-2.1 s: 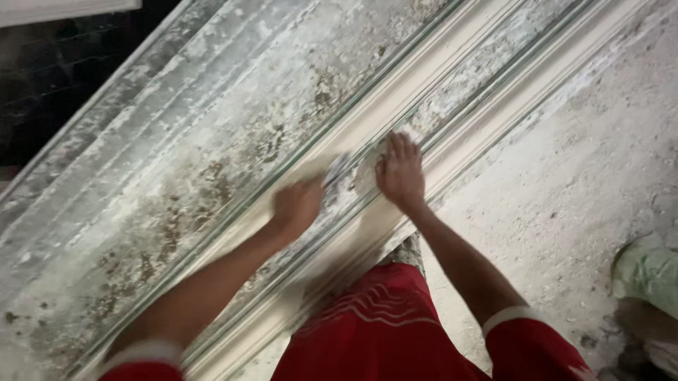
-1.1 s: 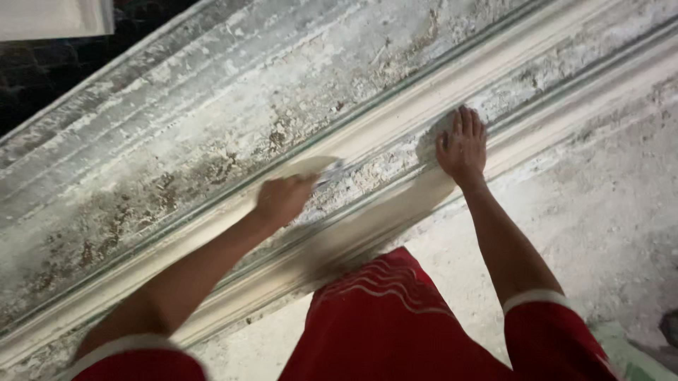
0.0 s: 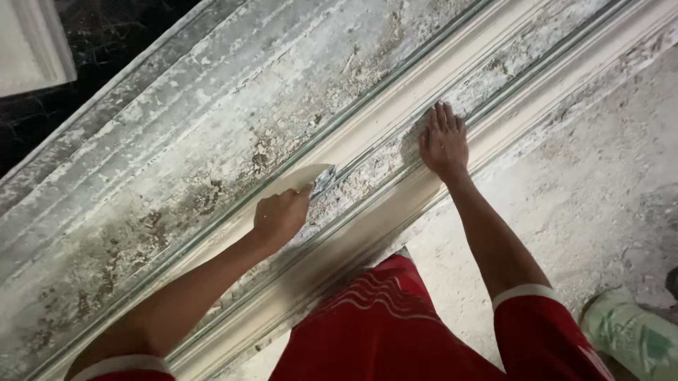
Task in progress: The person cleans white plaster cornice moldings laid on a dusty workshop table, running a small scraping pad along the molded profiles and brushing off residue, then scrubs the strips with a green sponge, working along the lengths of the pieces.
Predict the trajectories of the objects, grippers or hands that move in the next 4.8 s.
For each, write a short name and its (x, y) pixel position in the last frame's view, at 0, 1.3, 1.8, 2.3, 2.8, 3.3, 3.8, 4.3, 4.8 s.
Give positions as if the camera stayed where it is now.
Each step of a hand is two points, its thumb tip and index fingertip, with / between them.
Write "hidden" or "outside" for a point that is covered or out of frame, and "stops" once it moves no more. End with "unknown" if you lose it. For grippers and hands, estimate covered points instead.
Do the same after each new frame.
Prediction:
small metal scraper: (320, 183) (405, 111) (406, 110) (426, 97) (468, 66) (492, 45) (483, 51) (480, 53) (493, 69)
left hand: (318, 190)/(320, 188) (380, 136)/(386, 119) (384, 132)/(388, 113) (412, 113)/(400, 128) (443, 91)/(439, 90) (468, 66)/(461, 71) (471, 72)/(464, 70) (471, 68)/(476, 52) (493, 80)/(488, 57)
right hand: (423, 128)/(433, 101) (491, 65)/(505, 31) (493, 70)/(506, 42) (500, 66)/(510, 42) (501, 69)/(511, 43) (502, 68)/(508, 47) (495, 70)/(503, 49) (507, 84)/(515, 54) (549, 47)/(560, 15)

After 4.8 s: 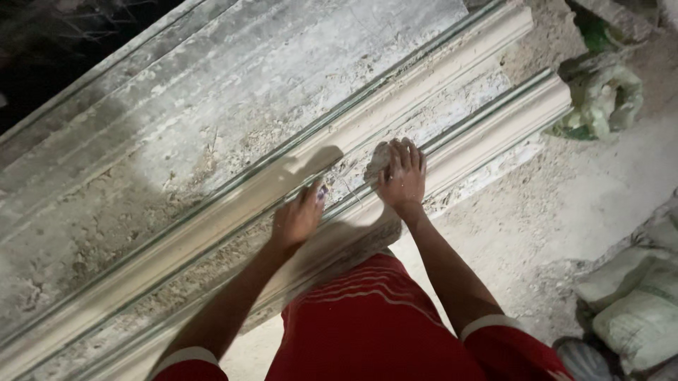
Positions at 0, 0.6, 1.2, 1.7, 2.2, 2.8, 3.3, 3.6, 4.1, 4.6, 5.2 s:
small metal scraper: (322, 189) (203, 308) outside outside outside outside outside outside outside outside outside
left hand: (320, 200)/(318, 178) (222, 327)/(210, 318) outside outside outside outside outside outside outside outside outside
right hand: (383, 169)/(392, 142) (302, 192)/(302, 189) outside outside outside outside outside outside outside outside outside/(121, 369)

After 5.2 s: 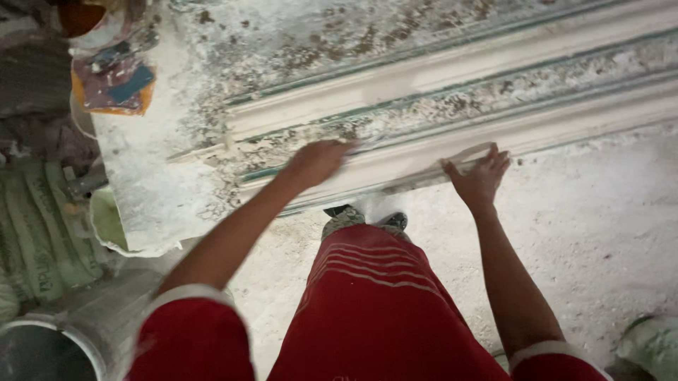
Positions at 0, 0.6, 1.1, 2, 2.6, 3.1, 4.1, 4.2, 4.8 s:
small metal scraper: (352, 147) (346, 161) (401, 143) (378, 157) (358, 150) (448, 126) (469, 135) (534, 118) (466, 131)
left hand: (342, 163)/(355, 147) (322, 173)/(333, 166) (372, 157)/(381, 153) (364, 164)/(382, 158) (346, 159)/(355, 143) (434, 131)/(450, 117) (447, 141)/(472, 137) (515, 128)/(527, 126) (439, 141)/(462, 134)
right hand: (441, 164)/(498, 145) (438, 166)/(496, 147) (443, 167)/(502, 150) (442, 168)/(501, 150) (436, 171)/(493, 153) (503, 162)/(525, 144) (545, 147)/(602, 126) stops

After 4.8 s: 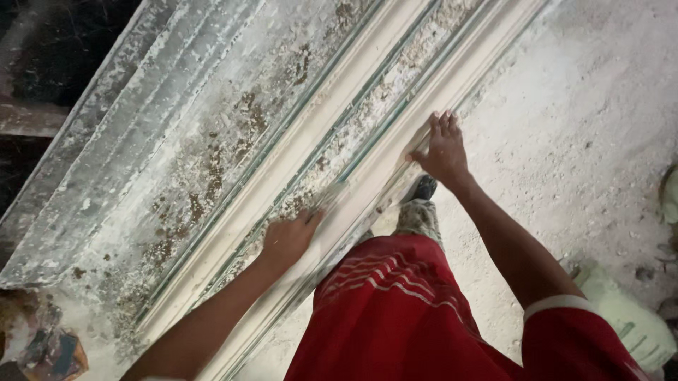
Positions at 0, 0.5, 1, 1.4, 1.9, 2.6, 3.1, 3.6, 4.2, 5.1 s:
small metal scraper: (326, 200) (420, 76) (405, 81) (419, 76) (459, 34) outside outside outside (453, 34) (447, 55)
left hand: (310, 225)/(324, 206) (417, 105)/(414, 91) (398, 105)/(400, 84) (406, 98)/(414, 78) (450, 53)/(445, 58) outside outside outside (448, 57)/(447, 41) (440, 74)/(444, 56)
right hand: (409, 155)/(438, 113) (428, 139)/(435, 115) (457, 76)/(492, 27) (464, 77)/(499, 27) (466, 77)/(502, 25) (464, 80)/(498, 28) (457, 80)/(491, 34) (463, 75)/(480, 45) (520, 15)/outside (513, 19)/outside

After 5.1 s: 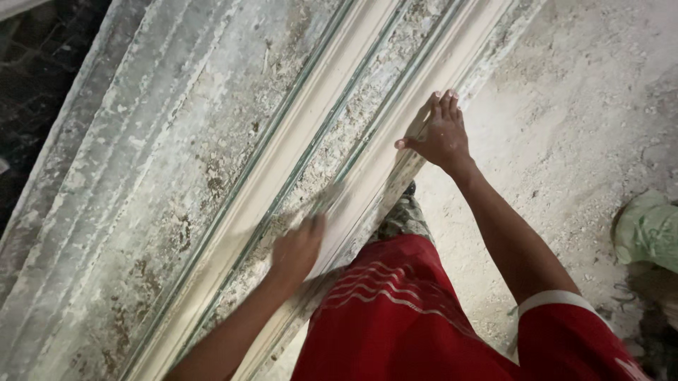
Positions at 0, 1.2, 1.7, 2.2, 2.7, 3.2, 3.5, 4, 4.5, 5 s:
small metal scraper: (325, 203) (348, 150) (402, 75) (380, 124) (356, 149) (370, 133) (433, 54) (409, 83) (390, 89) (403, 75)
left hand: (319, 223)/(323, 204) (341, 167)/(339, 158) (401, 86)/(399, 72) (371, 152)/(371, 136) (348, 174)/(351, 155) (358, 158)/(363, 138) (417, 80)/(413, 76) (406, 105)/(402, 104) (390, 103)/(383, 92) (391, 102)/(396, 82)
right hand: (397, 147)/(439, 94) (395, 148)/(439, 92) (396, 147)/(439, 91) (393, 151)/(433, 98) (443, 85)/(475, 38) (437, 88)/(478, 32) (438, 88)/(478, 31) (440, 87)/(482, 31) stops

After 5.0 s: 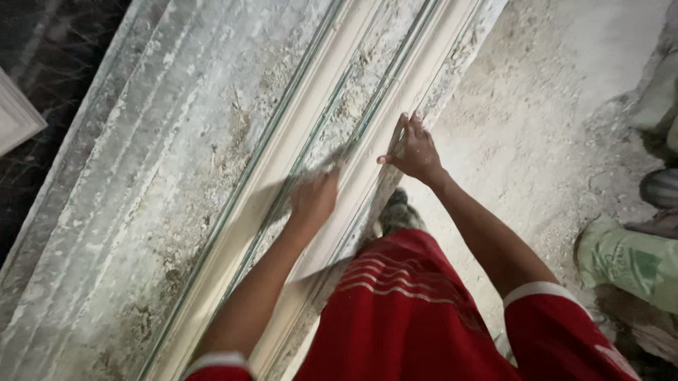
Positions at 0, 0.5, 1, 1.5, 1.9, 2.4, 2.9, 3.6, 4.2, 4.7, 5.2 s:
small metal scraper: (339, 160) (399, 68) (354, 146) (365, 118) (400, 51) (395, 56) (378, 105) (392, 70) (405, 50) (421, 16) (431, 9)
left hand: (331, 184)/(335, 165) (387, 96)/(384, 93) (346, 171)/(349, 151) (365, 138)/(360, 122) (391, 78)/(386, 66) (391, 81)/(384, 67) (367, 130)/(373, 109) (386, 89)/(393, 69) (397, 66)/(403, 48) (415, 34)/(416, 23) (420, 32)/(424, 17)
right hand: (375, 161)/(405, 110) (378, 170)/(401, 124) (426, 74)/(452, 28) (424, 77)/(452, 29) (423, 78)/(452, 31) (420, 77)/(452, 30) (422, 72)/(454, 24) (441, 25)/outside (443, 29)/outside stops

